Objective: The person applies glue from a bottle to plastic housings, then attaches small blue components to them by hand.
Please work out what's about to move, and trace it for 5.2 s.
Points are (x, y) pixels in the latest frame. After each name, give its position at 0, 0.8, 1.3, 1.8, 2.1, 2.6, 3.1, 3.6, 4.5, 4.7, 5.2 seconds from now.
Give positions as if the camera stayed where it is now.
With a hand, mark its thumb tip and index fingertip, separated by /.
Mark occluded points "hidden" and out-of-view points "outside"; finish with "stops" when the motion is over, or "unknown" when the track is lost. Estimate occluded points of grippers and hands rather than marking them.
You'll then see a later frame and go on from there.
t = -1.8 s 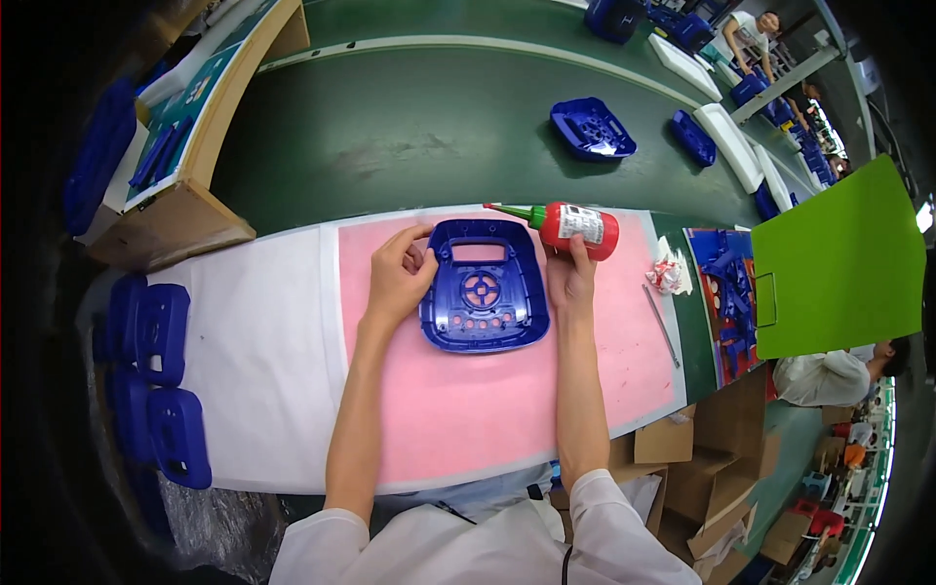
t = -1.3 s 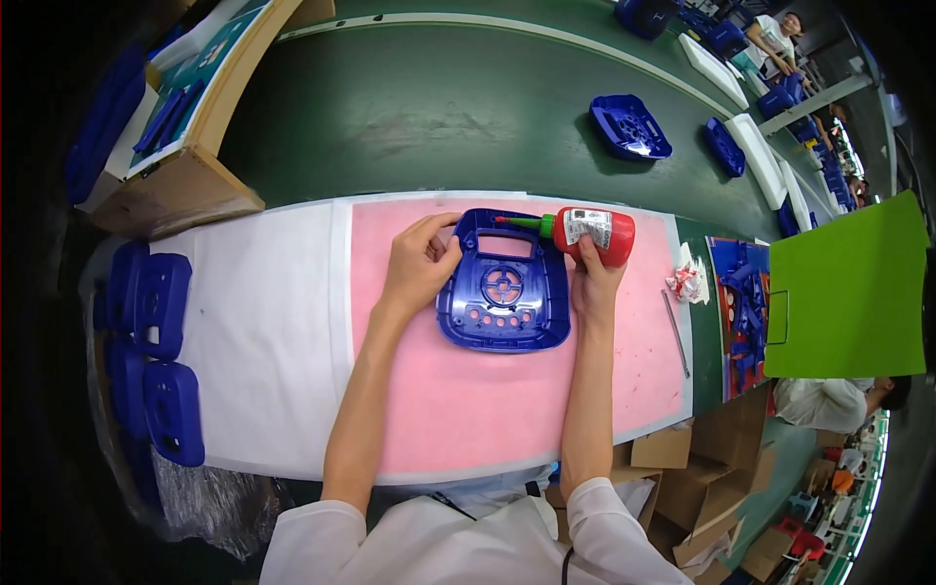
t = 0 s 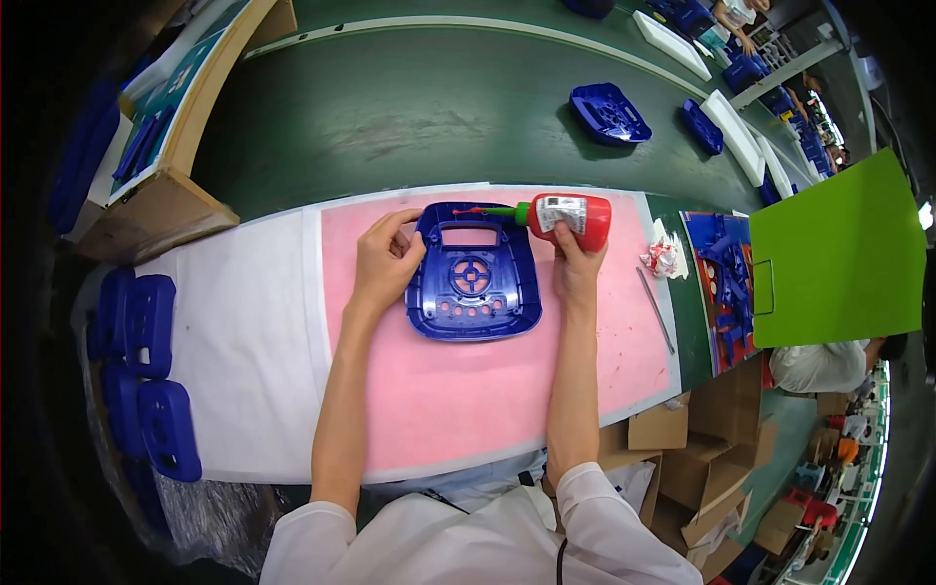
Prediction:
red glue bottle with green nozzle: (565, 219) (569, 223) (569, 226) (609, 224) (603, 232) stops
small blue handle cover: hidden hidden hidden hidden hidden hidden hidden (597, 307) (466, 211) stops
left hand: (420, 238)/(421, 215) (419, 238)/(421, 214) (418, 238)/(419, 213) (414, 236)/(417, 212) (409, 230)/(410, 208) (403, 229)/(402, 207) (415, 237)/(416, 213) stops
right hand: (552, 224)/(568, 206) (551, 228)/(575, 205) (545, 235)/(569, 212) (625, 225)/(590, 202) (602, 240)/(562, 213) (709, 255)/(709, 235) (708, 255)/(719, 246) (602, 319)/(614, 310) (492, 226)/(478, 199) (492, 225)/(476, 199) (494, 235)/(474, 200)

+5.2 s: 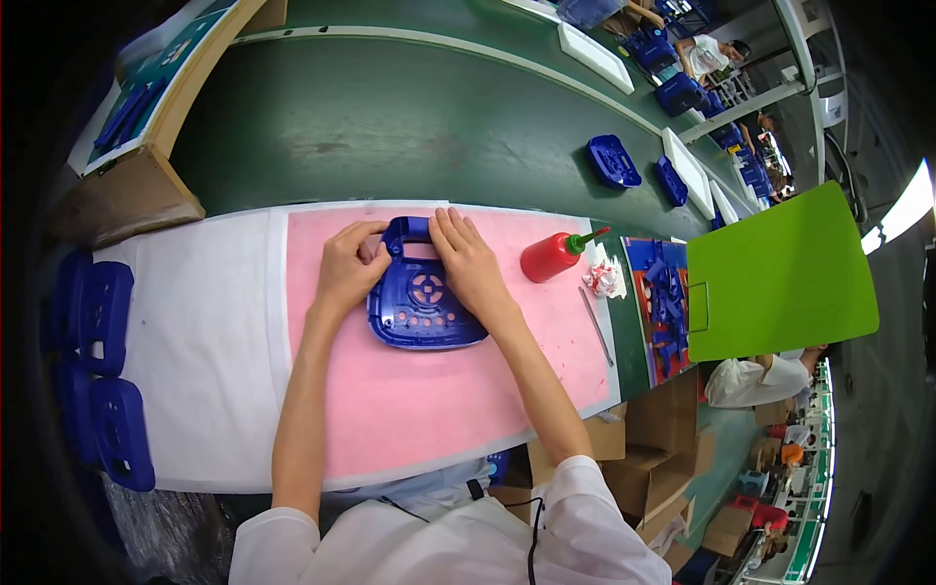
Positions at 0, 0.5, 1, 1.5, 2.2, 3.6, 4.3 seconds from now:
blue plastic housing: (424, 287) (431, 286) (429, 289) (434, 287) (437, 289) (519, 111) (519, 111)
blue plastic housing: (104, 317) (104, 317) (104, 317) (104, 317) (104, 317) (103, 313) (351, 217)
small blue handle cover: (418, 230) (420, 228) (420, 227) (435, 218) (418, 228) hidden hidden
left hand: (381, 249)/(383, 229) (383, 249)/(385, 229) (383, 249)/(384, 230) (383, 251)/(385, 229) (387, 251)/(390, 228) (367, 220)/(366, 226) (280, 209)/(334, 192)
right hand: (448, 252)/(432, 217) (447, 239)/(435, 220) (450, 240)/(436, 220) (454, 227)/(445, 210) (443, 240)/(433, 220) (131, 356)/(117, 341) (426, 290)/(396, 272)

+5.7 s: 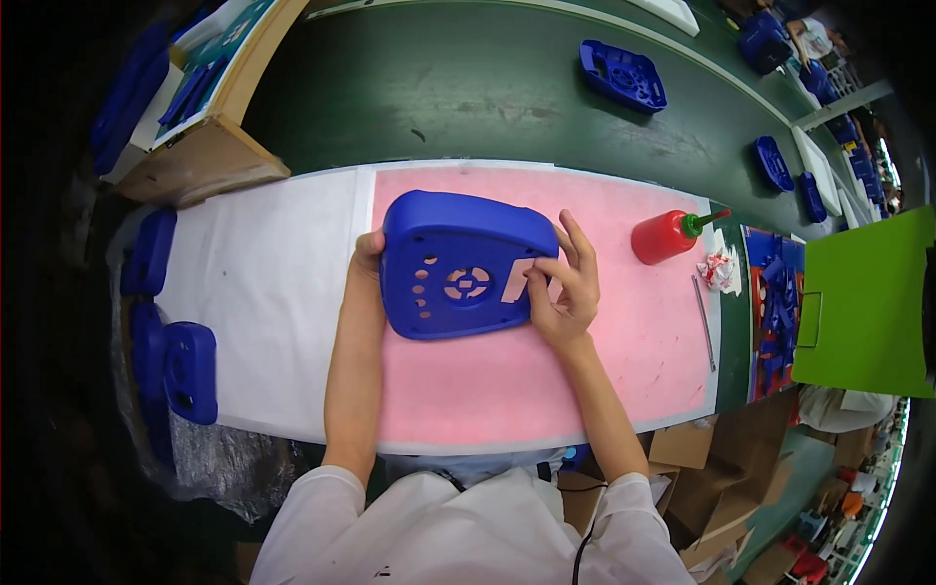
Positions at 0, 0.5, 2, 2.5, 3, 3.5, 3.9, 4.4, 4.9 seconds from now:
red glue bottle with green nozzle: (665, 235) (665, 235) (665, 235) (668, 221) (631, 214) (615, 210) (609, 210) (612, 214) (642, 220)
blue plastic housing: (468, 266) (456, 218) (512, 278) (517, 280) (501, 268) stops
left hand: (371, 209)/(424, 213) (359, 182)/(404, 166) (456, 205)/(451, 187) (465, 219)/(463, 207) (468, 211)/(463, 205) stops
right hand: (529, 271)/(543, 248) (589, 261)/(557, 217) (628, 240)/(597, 222) (692, 223)/(652, 188) (651, 229)/(614, 191) (608, 204)/(610, 185) (600, 205)/(604, 184) (594, 209)/(602, 185) (628, 211)/(639, 191)

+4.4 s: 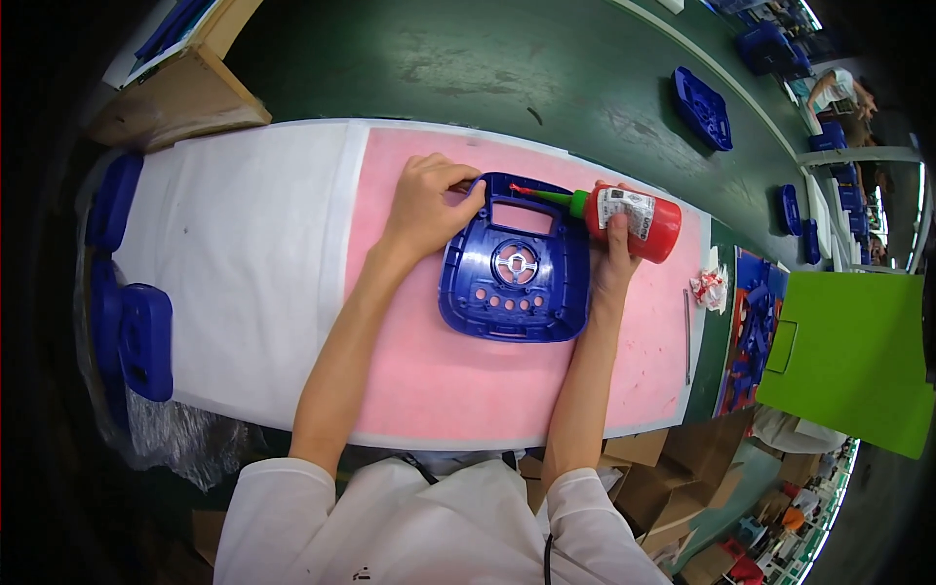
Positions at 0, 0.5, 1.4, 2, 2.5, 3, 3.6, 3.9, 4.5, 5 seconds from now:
red glue bottle with green nozzle: (630, 221) (656, 232) (643, 226) (679, 255) (672, 264) stops
blue plastic housing: (515, 259) (510, 257) (504, 256) (501, 255) (473, 241) (466, 252) (506, 270) (523, 263) (543, 266) (532, 268)
small blue handle cover: hidden hidden hidden hidden hidden hidden (787, 287) (778, 345) (531, 186) (511, 190)
left hand: (481, 188)/(476, 182) (477, 187)/(472, 181) (474, 186)/(470, 178) (475, 187)/(469, 179) (466, 183)/(459, 174) (450, 184)/(450, 176) (478, 196)/(473, 186) (482, 195)/(477, 185) stops
right hand: (613, 212)/(622, 186) (644, 220)/(655, 199) (629, 218)/(637, 193) (705, 269)/(686, 232) (700, 305)/(674, 290) (752, 298)/(757, 282) (779, 285)/(788, 278) (793, 359)/(788, 316) (539, 204)/(530, 166) (527, 206)/(519, 172)

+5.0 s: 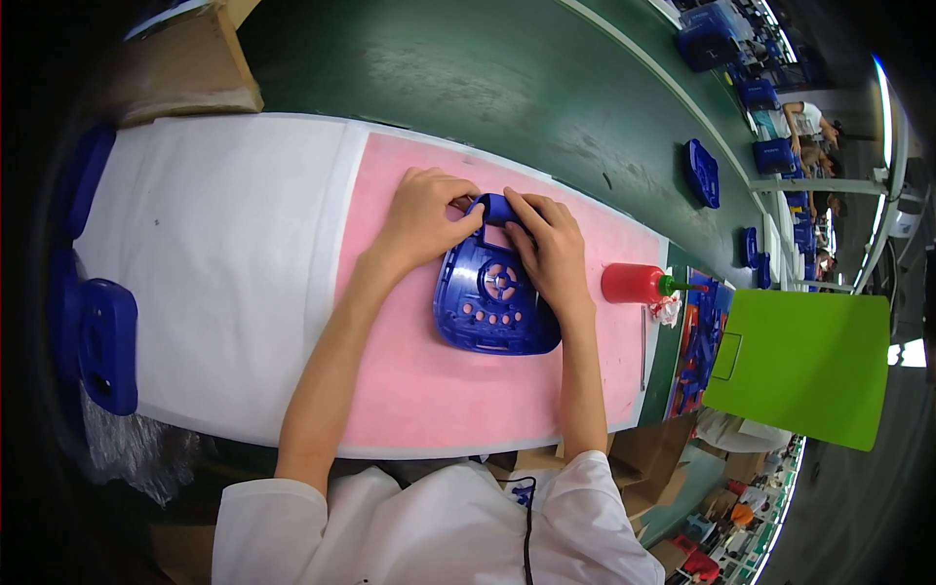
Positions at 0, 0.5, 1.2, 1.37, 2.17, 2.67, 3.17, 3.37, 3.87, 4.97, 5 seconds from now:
blue plastic housing: (496, 279) (473, 279) (486, 278) (487, 273) (612, 88) stops
blue plastic housing: (107, 345) (107, 345) (107, 345) (107, 345) (107, 345) (106, 344) (159, 389) (255, 337) (469, 204) (495, 202) (497, 204)
left hand: (477, 210)/(474, 201) (471, 211)/(467, 198) (478, 208)/(472, 202) (483, 208)/(477, 202) (411, 142)/(414, 151) (418, 171)/(412, 177) (484, 175)/(476, 183) (441, 146)/(451, 161) (374, 146)/(457, 131) (405, 194)/(444, 118) (405, 198)/(441, 120)
right hand: (514, 226)/(510, 193) (514, 226)/(512, 193) (525, 236)/(518, 193) (535, 231)/(540, 184) (508, 169)/(506, 158) (142, 388)/(119, 368) (262, 415)/(215, 391) (385, 453)/(344, 382) (510, 311)/(518, 278) (547, 254)/(535, 234) (551, 254)/(535, 235)

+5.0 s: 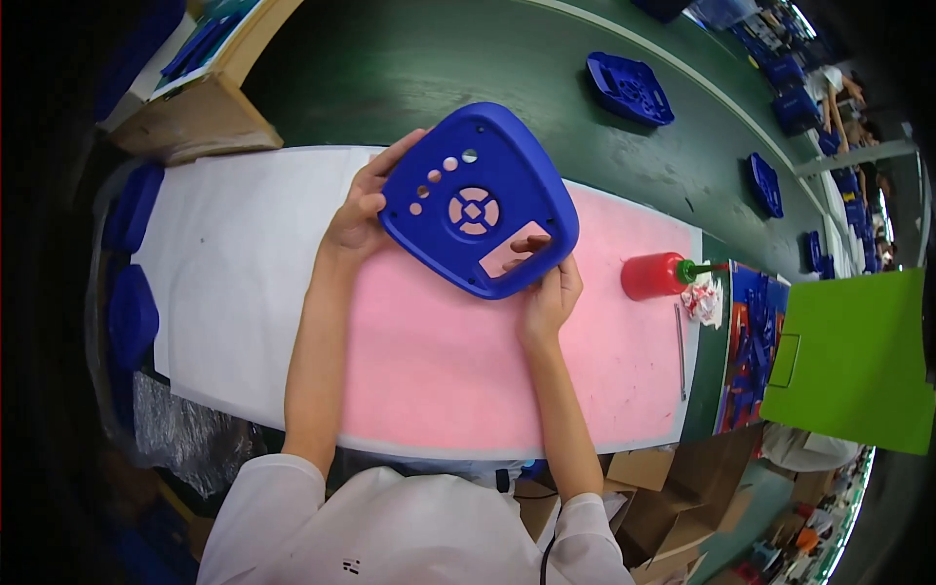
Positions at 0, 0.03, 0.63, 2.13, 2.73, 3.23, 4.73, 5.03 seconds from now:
red glue bottle with green nozzle: (654, 275) (654, 275) (654, 275) (630, 230) (601, 227) (588, 225) (624, 239) (636, 240)
blue plastic housing: (478, 202) (480, 204) (477, 234) (493, 280) (498, 277) (495, 277) (500, 277) (505, 280)
left hand: (382, 201)/(422, 132) (383, 206)/(420, 135) (368, 286)/(425, 231) (465, 208)/(463, 201) (466, 208)/(464, 202) (464, 208)/(461, 202) stops
right hand: (548, 251)/(535, 233) (552, 251)/(535, 234) (568, 245)/(555, 237) (657, 244)/(636, 211) (608, 231)/(614, 207) (596, 228)/(604, 202) (627, 241)/(635, 221) (640, 239)/(636, 216)

